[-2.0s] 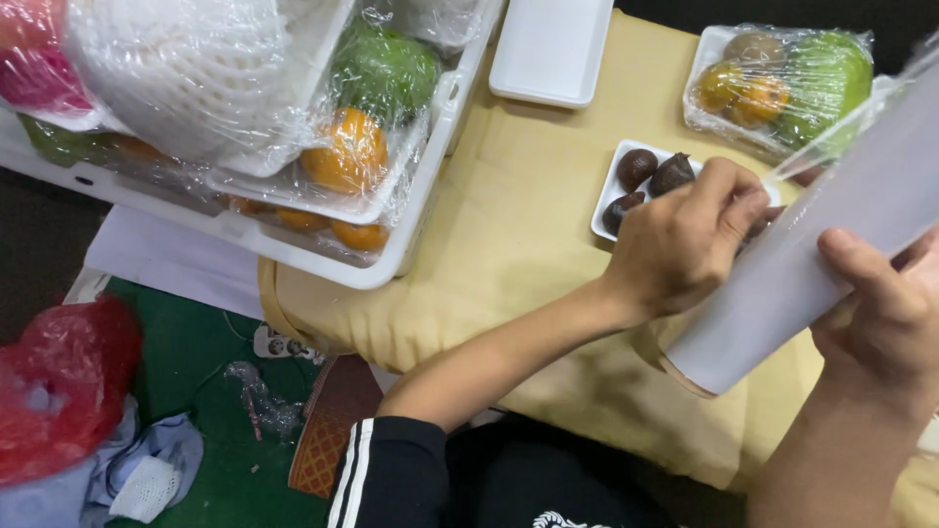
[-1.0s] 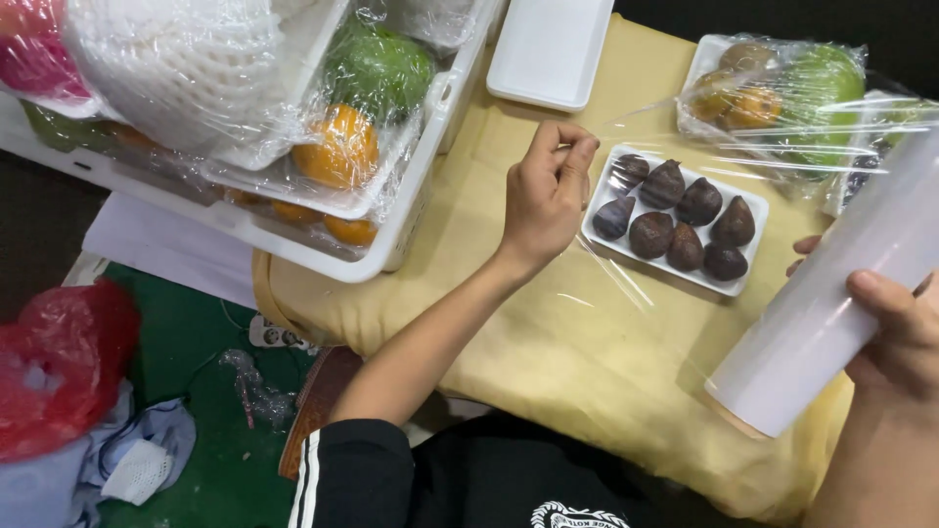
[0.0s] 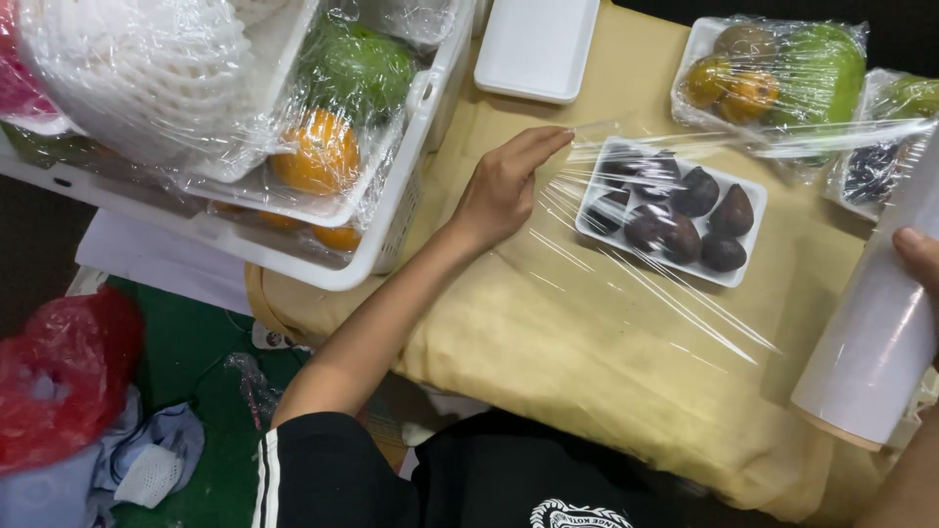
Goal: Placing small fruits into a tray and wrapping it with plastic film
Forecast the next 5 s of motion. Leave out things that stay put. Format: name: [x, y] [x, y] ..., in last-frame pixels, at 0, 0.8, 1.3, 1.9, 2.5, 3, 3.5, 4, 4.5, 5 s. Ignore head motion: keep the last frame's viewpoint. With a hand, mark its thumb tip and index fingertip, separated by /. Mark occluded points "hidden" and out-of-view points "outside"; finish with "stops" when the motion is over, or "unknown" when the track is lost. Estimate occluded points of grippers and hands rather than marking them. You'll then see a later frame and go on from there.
roll of plastic film: [888, 293] [881, 301] [867, 300] [858, 296] [862, 298] [854, 293] [844, 277] [762, 264] [651, 265] [602, 266]
white tray of dark brown fruits: [671, 213] [671, 213] [671, 213] [678, 205] [675, 208] [677, 205] [668, 203] [628, 189] [670, 208] [677, 223]
left hand: [522, 160]/[572, 136] [553, 174]/[553, 135] [619, 183]/[600, 158] [596, 173]/[597, 164] [616, 162]/[609, 172] [612, 157]/[620, 149] [586, 147]/[605, 143] [530, 144]/[548, 129] [559, 156]/[575, 140] [576, 173]/[593, 155]
right hand: [896, 235]/[887, 236] [873, 243]/[884, 242] [857, 247]/[898, 249] [855, 247]/[885, 248] [852, 248]/[903, 247] [851, 242]/[920, 231] [842, 227]/[900, 189] [800, 222]/[832, 149] [746, 197]/[722, 154] [851, 204]/[738, 161]

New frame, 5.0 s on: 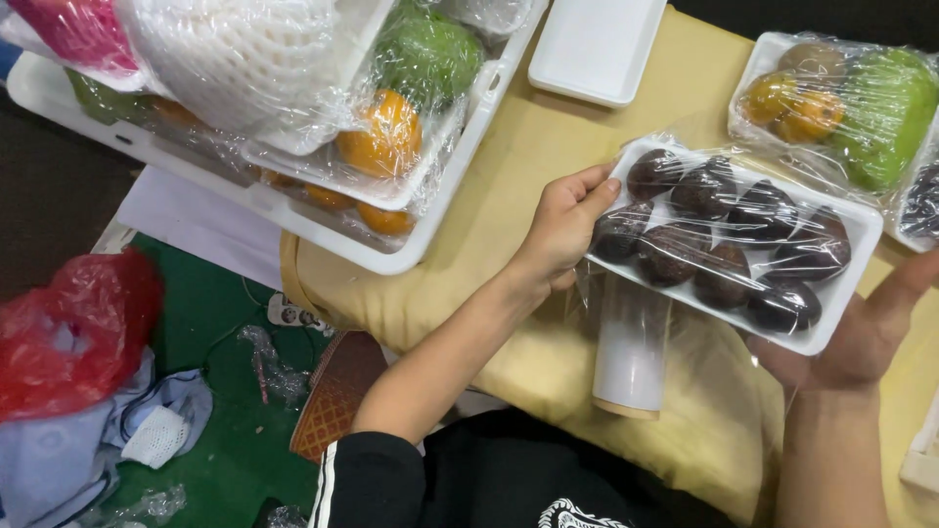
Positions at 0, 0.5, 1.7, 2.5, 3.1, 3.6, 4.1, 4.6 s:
roll of plastic film: [643, 279] [643, 279] [650, 266] [674, 280] [663, 281] [672, 289] [677, 298] [696, 295]
white tray of dark brown fruits: [732, 243] [740, 245] [786, 222] [820, 240] [786, 260] [801, 264] [795, 254] [792, 250]
left hand: [623, 182]/[641, 165] [619, 181]/[655, 188] [657, 235]/[642, 165] [732, 317]/[724, 184] [680, 332]/[709, 175] [657, 296]/[688, 263] [670, 285]/[670, 289] [708, 273]/[682, 270]
right hand: [928, 243]/[803, 187] [836, 253]/[796, 206] [908, 256]/[855, 205] outside/[891, 220] [899, 285]/[851, 240] [919, 290]/[872, 259] [903, 279]/[861, 250] [900, 277]/[865, 248]

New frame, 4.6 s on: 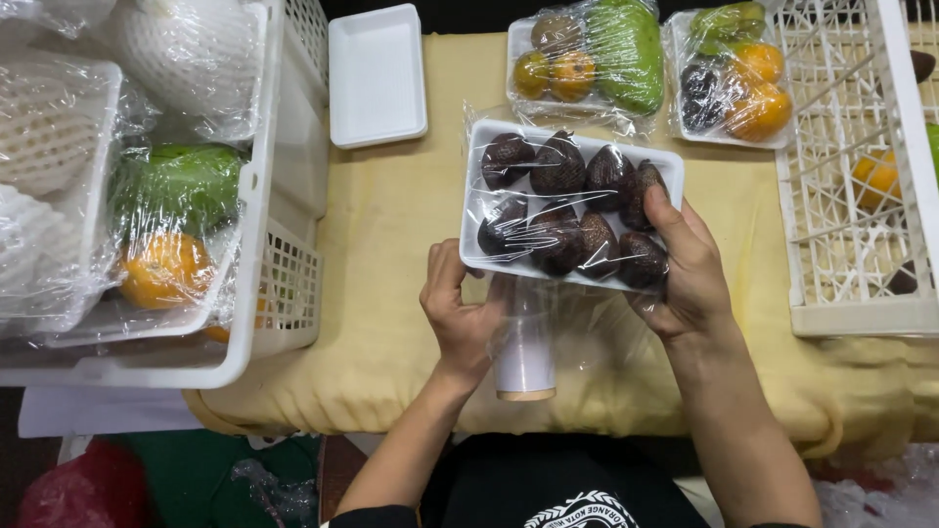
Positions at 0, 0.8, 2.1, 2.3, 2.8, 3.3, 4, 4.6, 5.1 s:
roll of plastic film: [519, 276] [532, 296] [498, 259] [505, 253] [504, 260] [503, 261] [484, 250] [484, 252] [491, 267]
white tray of dark brown fruits: [571, 205] [556, 219] [612, 204] [619, 199] [622, 199] [601, 209] [669, 206] [684, 206] [648, 195]
left hand: [510, 256]/[494, 261] [530, 279]/[496, 239] [498, 237]/[492, 201] [512, 282]/[514, 270] [519, 264]/[518, 271] [540, 281]/[539, 280] [500, 252]/[459, 194] [491, 260]/[477, 198] [473, 252]/[471, 229]
right hand: [651, 192]/[626, 177] [639, 203]/[617, 181] [696, 189]/[668, 176] [700, 186]/[672, 172] [703, 182]/[670, 172] [675, 185]/[646, 174] [751, 191]/[719, 162] [772, 197]/[736, 172] [736, 183]/[700, 159]

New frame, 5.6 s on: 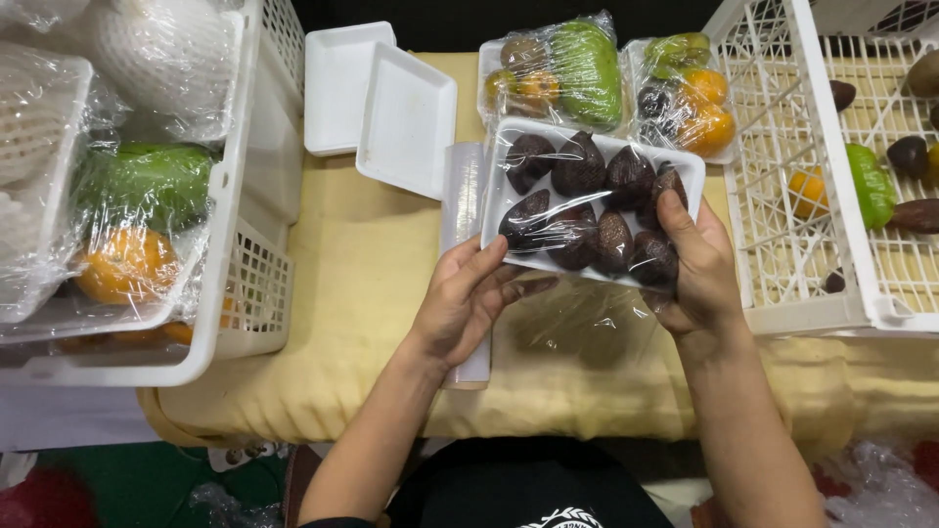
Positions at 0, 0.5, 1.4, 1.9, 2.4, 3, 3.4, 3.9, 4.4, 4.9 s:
roll of plastic film: [465, 265] [465, 265] [438, 266] [403, 217] [474, 204] [489, 228] [502, 216] [586, 220] [597, 236] [620, 242]
white tray of dark brown fruits: [591, 205] [595, 202] [663, 226] [634, 253] [515, 253] [475, 259] [478, 270] stops
left hand: [495, 242]/[526, 231] [491, 244]/[502, 236] [448, 258]/[422, 214] [376, 210]/[390, 168] [456, 185]/[458, 142] [488, 217]/[454, 183] [462, 227]/[456, 183] [484, 274]/[455, 213] [481, 276]/[456, 218] [481, 279]/[463, 219]
right hand: [663, 185]/[646, 175] [670, 190]/[644, 174] [737, 213]/[714, 189] [680, 239]/[684, 222] [555, 232]/[557, 220] [527, 232]/[542, 206] [505, 197]/[507, 166] [580, 205]/[604, 146] [590, 206]/[617, 151] [608, 214]/[638, 157]

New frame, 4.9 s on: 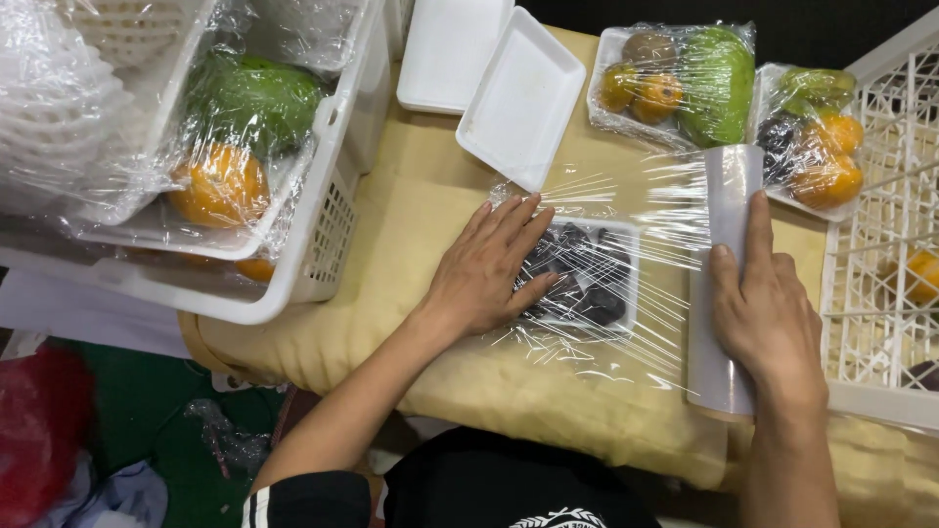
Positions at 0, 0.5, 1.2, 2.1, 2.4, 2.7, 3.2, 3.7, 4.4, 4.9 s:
roll of plastic film: [729, 280] [736, 302] [725, 308] [761, 327] [763, 326] [762, 327] [777, 328] stops
left hand: [553, 278]/[549, 211] [554, 281]/[553, 215] [594, 282]/[614, 226] [670, 322]/[706, 274] [663, 322]/[718, 309] [668, 317]/[719, 296] [698, 314]/[744, 304] [687, 318]/[743, 310] [686, 308]/[692, 281] [710, 325]/[710, 326]
right hand: [719, 245]/[763, 191] [730, 262]/[764, 206] [724, 281]/[761, 221] [743, 301]/[775, 251] [762, 309]/[776, 258] [762, 310]/[795, 259] [760, 312]/[793, 264] [776, 319]/[772, 284] [763, 339]/[729, 332] [776, 318]/[790, 291]

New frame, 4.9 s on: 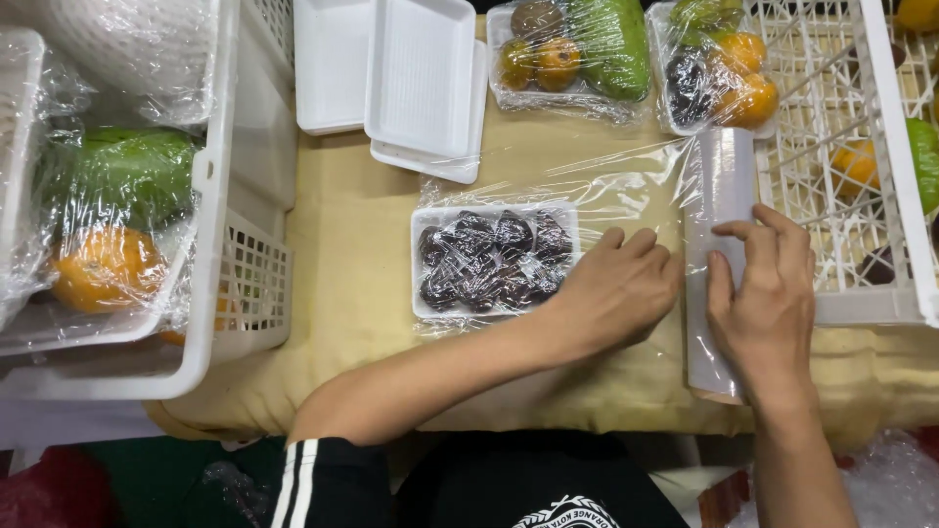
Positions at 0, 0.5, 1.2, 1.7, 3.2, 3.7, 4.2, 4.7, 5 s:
roll of plastic film: [720, 264] [715, 264] [711, 266] [712, 264] [713, 266] [721, 271] [717, 275] [728, 275] [729, 285]
left hand: [659, 277]/[660, 278] [666, 306]/[656, 307] [624, 353]/[619, 354] [663, 371]/[649, 366] [656, 192]/[652, 192] [665, 175]/[674, 164] [618, 128]/[620, 136] [621, 126]/[611, 137] [613, 133]/[631, 131]
right hand: [719, 255]/[725, 226] [708, 252]/[723, 204] [702, 252]/[717, 204] [705, 254]/[722, 204] [683, 235]/[681, 208] [693, 239]/[687, 207] [691, 241]/[686, 208] [711, 245]/[713, 195] [652, 262]/[663, 221]

